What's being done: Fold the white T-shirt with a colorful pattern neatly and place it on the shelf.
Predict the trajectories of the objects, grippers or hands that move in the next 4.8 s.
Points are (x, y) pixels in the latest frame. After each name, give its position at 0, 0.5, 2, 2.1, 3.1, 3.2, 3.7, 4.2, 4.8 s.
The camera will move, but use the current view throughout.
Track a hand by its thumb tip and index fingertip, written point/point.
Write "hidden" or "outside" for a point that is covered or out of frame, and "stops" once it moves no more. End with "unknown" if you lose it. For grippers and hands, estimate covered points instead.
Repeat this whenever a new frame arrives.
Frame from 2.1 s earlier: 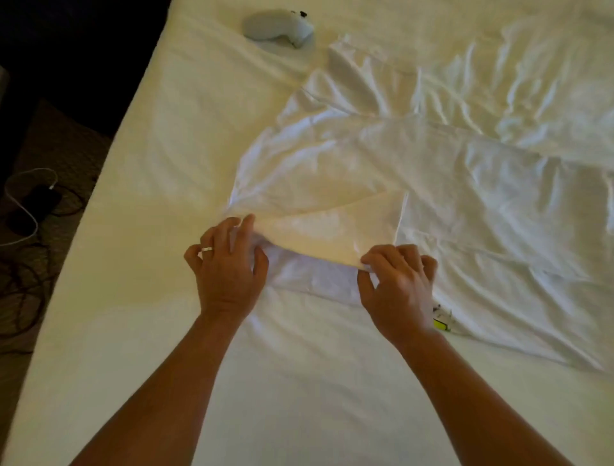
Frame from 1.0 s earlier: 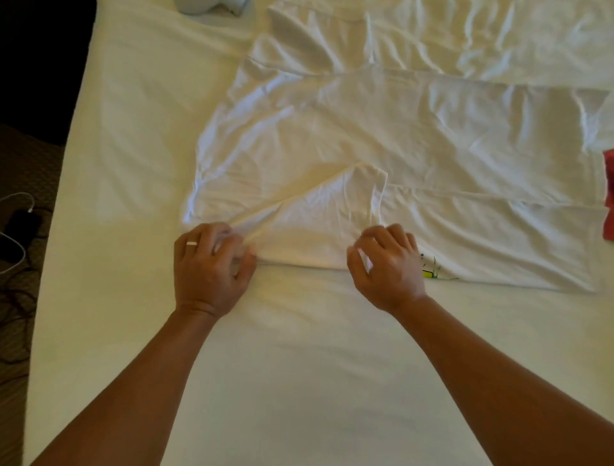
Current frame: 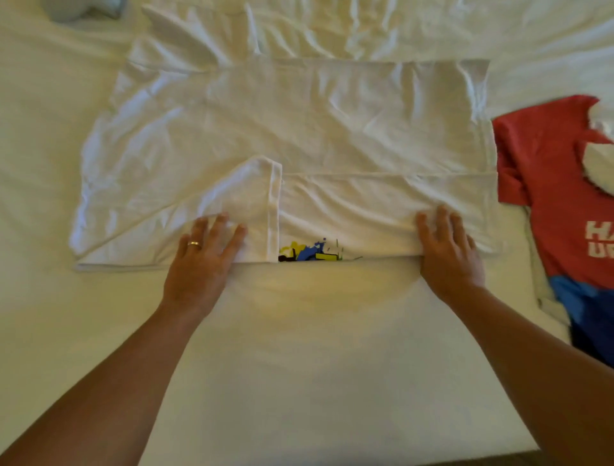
white T-shirt with colorful print: (288, 159) (302, 199) (322, 253) (323, 256) (305, 299) (309, 300) (301, 302) (305, 308) (272, 314)
left hand: (210, 263)/(235, 229) (207, 314)/(237, 287) (249, 170)/(245, 161) (248, 177)/(244, 169) (272, 307)/(262, 304) (282, 307)/(271, 302) (357, 277)/(339, 238) (343, 276)/(321, 243) (149, 304)/(139, 290)
right hand: (437, 250)/(425, 223) (458, 296)/(444, 279) (461, 156)/(454, 150) (470, 166)/(463, 158) (499, 298)/(481, 287) (501, 290)/(487, 289) (418, 263)/(427, 229) (394, 240)/(399, 217) (253, 197)/(258, 197)

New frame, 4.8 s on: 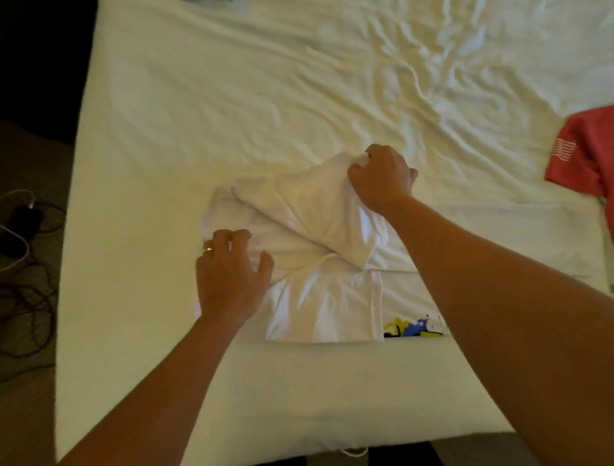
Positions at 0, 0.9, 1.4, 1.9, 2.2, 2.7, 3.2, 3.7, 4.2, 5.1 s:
white T-shirt with colorful print: (384, 269) (390, 275) (398, 278) (395, 277) (392, 278) (392, 268) (397, 268) (384, 269) (407, 268) (385, 271)
left hand: (262, 255)/(248, 244) (268, 318)/(269, 317) (263, 248)/(251, 218) (252, 240)/(236, 212) (259, 222)/(247, 221) (247, 198)/(243, 201) (295, 244)/(281, 209) (440, 338)/(436, 308) (573, 335)/(574, 317) (474, 317)/(470, 314)
right hand: (363, 164)/(365, 165) (348, 309)/(360, 317) (252, 354)/(271, 338) (277, 335)/(287, 334) (358, 246)/(361, 244) (362, 209)/(368, 209) (328, 263)/(338, 226) (457, 249)/(456, 232) (586, 227)/(565, 209) (464, 200)/(470, 197)

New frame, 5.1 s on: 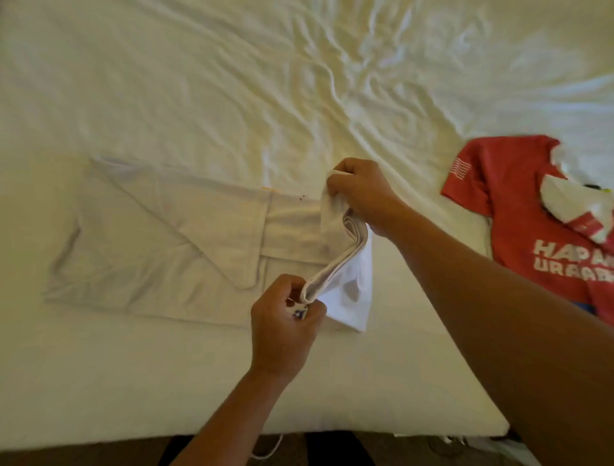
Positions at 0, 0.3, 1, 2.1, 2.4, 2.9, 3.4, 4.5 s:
white T-shirt with colorful print: (240, 250) (169, 250) (140, 249) (185, 245) (189, 245) (178, 219) (199, 154) (219, 272)
left hand: (313, 302)/(308, 298) (141, 294)/(135, 292) (20, 291)/(22, 299) (144, 256)/(130, 216) (139, 207)/(136, 161) (104, 143)/(87, 144) (98, 190)/(100, 185) (155, 183)/(152, 202)
right hand: (330, 191)/(331, 188) (170, 179)/(169, 177) (85, 148)/(91, 165) (230, 277)/(250, 238) (255, 220)/(261, 185) (266, 179)/(275, 187) (291, 209)/(296, 200) (281, 199)/(280, 206)

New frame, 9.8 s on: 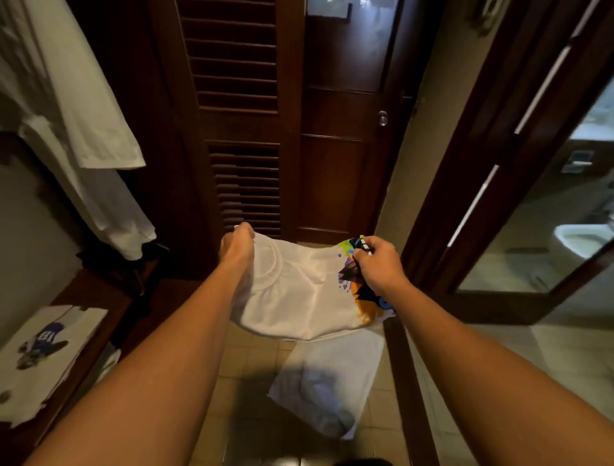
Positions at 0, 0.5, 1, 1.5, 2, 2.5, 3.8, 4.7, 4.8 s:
white T-shirt with colorful print: (305, 290) (220, 214) (167, 194) (74, 242) (81, 304) (52, 328) (43, 349) stops
left hand: (250, 233)/(250, 238) (168, 191)/(169, 198) (98, 199)/(95, 197) outside (17, 324)/(10, 320) outside (12, 398)/outside (26, 362)/(10, 377) (30, 359)/(19, 371)
right hand: (356, 250)/(353, 247) (261, 176)/(260, 172) (180, 165)/(174, 162) (87, 204)/(75, 205) (84, 270)/(73, 270) (51, 290)/(41, 290) (78, 312)/(77, 312) (57, 326)/(64, 321) (57, 324)/(61, 320)

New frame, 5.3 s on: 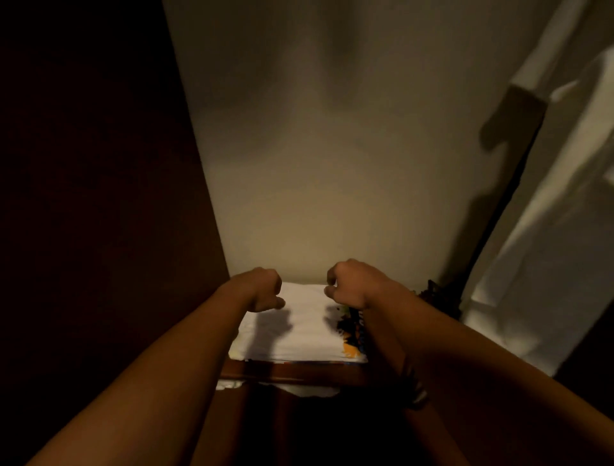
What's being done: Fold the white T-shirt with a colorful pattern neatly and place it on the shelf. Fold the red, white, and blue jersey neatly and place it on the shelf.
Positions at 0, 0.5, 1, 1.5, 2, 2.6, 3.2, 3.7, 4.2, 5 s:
left hand: (283, 301)/(273, 292) (139, 316)/(120, 312) unknown
right hand: (329, 288)/(335, 286) (256, 260)/(265, 281) unknown

